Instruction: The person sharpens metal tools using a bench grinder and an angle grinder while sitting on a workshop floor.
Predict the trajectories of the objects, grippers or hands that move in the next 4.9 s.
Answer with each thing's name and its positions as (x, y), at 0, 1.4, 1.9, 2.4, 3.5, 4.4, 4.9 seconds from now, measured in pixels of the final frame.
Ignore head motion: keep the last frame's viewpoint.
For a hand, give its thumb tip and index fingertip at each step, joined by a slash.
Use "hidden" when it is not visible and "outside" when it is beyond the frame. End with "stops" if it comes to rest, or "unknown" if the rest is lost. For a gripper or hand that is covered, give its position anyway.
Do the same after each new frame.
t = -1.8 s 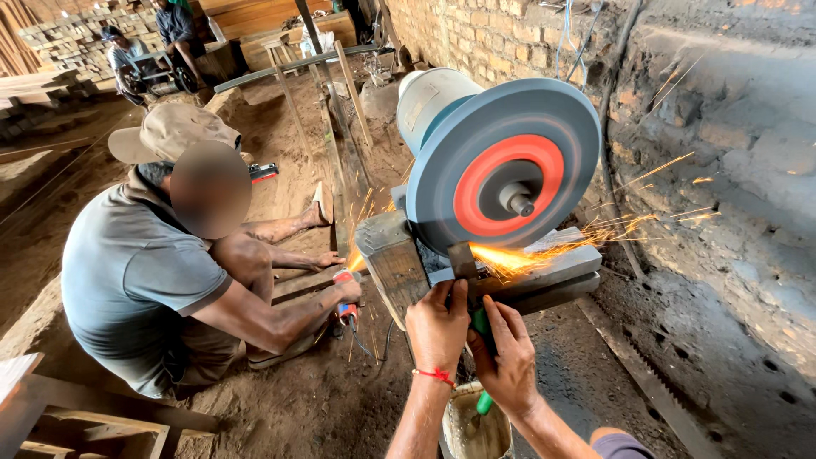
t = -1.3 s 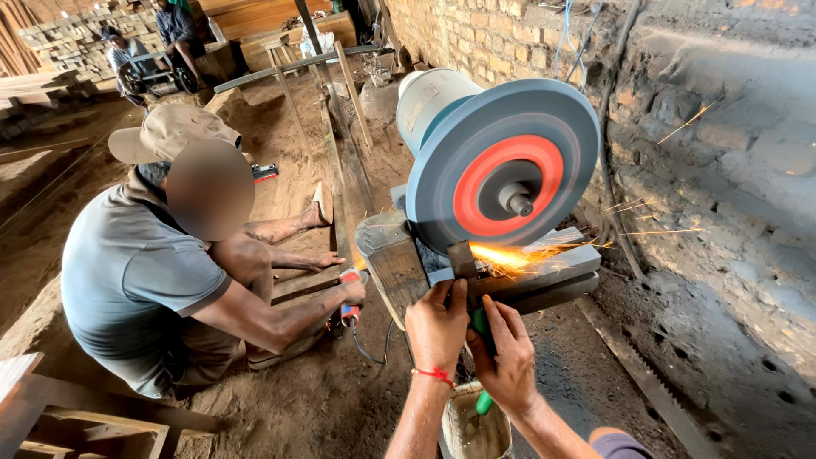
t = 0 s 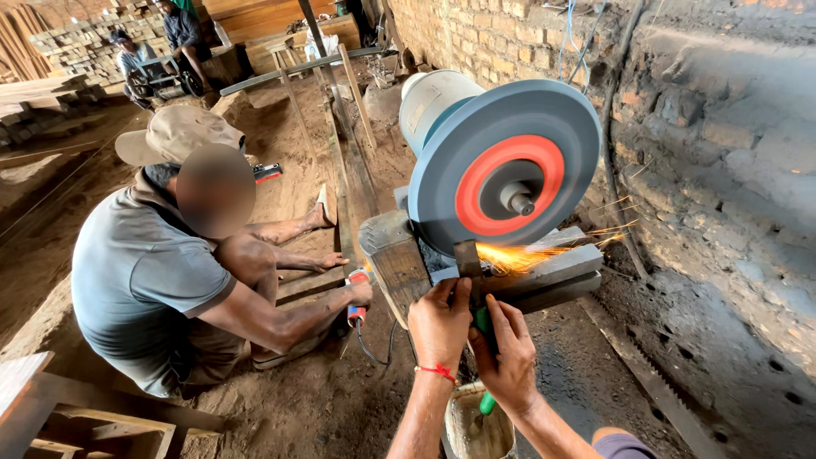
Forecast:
green-handled chisel: (477, 297) (485, 415) hidden hidden (576, 406) (508, 312) (490, 293)
left hand: (466, 278)/(465, 282) (463, 282)/(457, 276) (463, 279)/(456, 269) (464, 278)/(457, 272) (471, 274)/(469, 265) (494, 297)/(486, 289) (476, 274)/(473, 274)
right hand: (475, 326)/(492, 295) (491, 412)/(496, 409) (460, 410)/(463, 385) (454, 406)/(454, 373) (606, 424)/(580, 405) (520, 339)/(517, 312) (490, 321)/(509, 292)

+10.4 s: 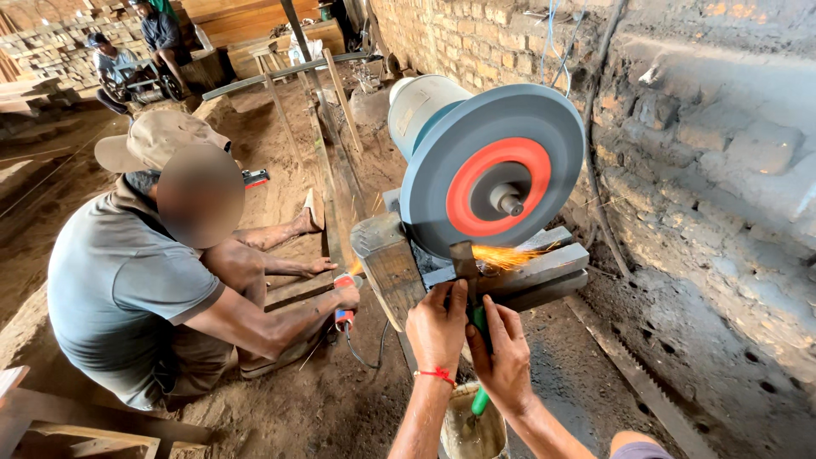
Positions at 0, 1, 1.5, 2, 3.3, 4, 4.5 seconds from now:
green-handled chisel: (474, 300) (471, 303) (475, 300) (470, 301) (471, 303) (492, 418) hidden
left hand: (460, 281)/(459, 288) (458, 283)/(457, 291) (460, 282)/(458, 290) (457, 283)/(455, 290) (456, 283)/(457, 291) (454, 297)/(452, 295) (450, 298)/(449, 295)
right hand: (473, 326)/(489, 296) (477, 328)/(488, 296) (476, 327)/(491, 297) (475, 327)/(487, 296) (478, 326)/(488, 295) (502, 436)/(501, 416) (484, 417)/(485, 413)

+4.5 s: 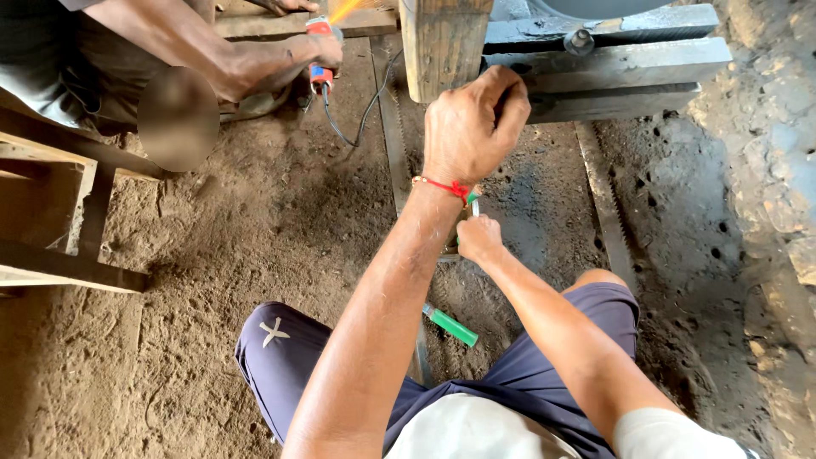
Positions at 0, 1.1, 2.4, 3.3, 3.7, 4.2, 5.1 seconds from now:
green-handled chisel: hidden (553, 263) (570, 103) stops
left hand: (521, 89)/(517, 85) (534, 95)/(542, 91) (566, 63)/(552, 62) (571, 53)/(553, 64) (573, 54)/(555, 65) (568, 57)/(556, 69) (576, 56)/(558, 71)
right hand: (466, 241)/(467, 237) (586, 275)/(557, 262) (546, 150)/(597, 110) (543, 147)/(594, 106) stops

